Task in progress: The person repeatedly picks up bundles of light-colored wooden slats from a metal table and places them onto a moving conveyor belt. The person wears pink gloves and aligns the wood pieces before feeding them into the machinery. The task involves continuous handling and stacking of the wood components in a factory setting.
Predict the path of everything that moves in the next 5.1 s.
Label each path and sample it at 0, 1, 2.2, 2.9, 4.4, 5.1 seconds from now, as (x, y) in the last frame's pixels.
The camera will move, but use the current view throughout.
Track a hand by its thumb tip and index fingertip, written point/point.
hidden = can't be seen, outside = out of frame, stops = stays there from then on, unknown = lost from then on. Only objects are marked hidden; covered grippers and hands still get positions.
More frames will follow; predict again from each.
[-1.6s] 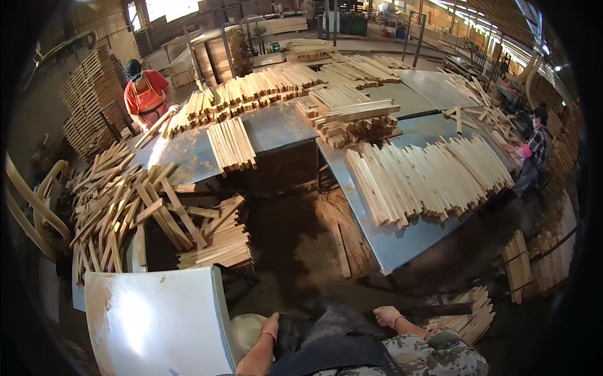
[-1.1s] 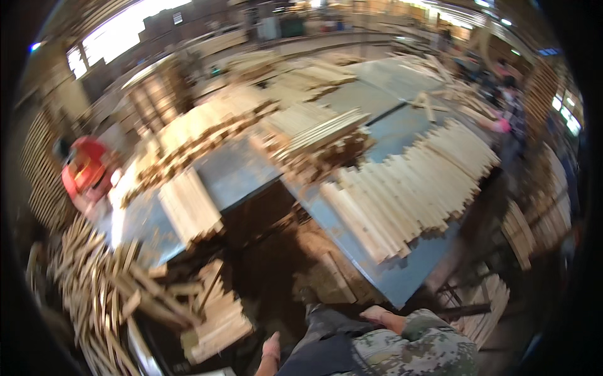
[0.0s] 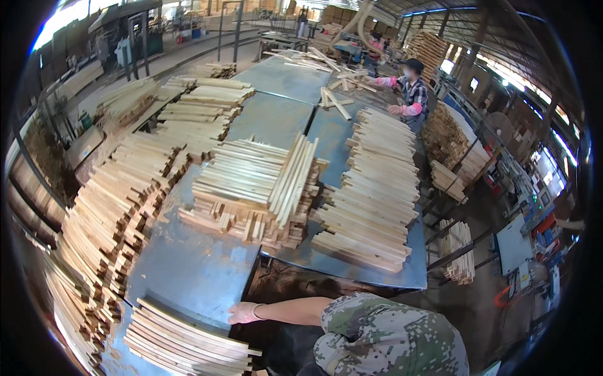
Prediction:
bundle of light wooden slats: (187, 346) (196, 336) outside outside hidden hidden
left hand: (202, 373)/outside (206, 350)/(190, 360) outside outside unknown
right hand: (231, 322)/(232, 313) (189, 309)/(201, 306) outside outside unknown

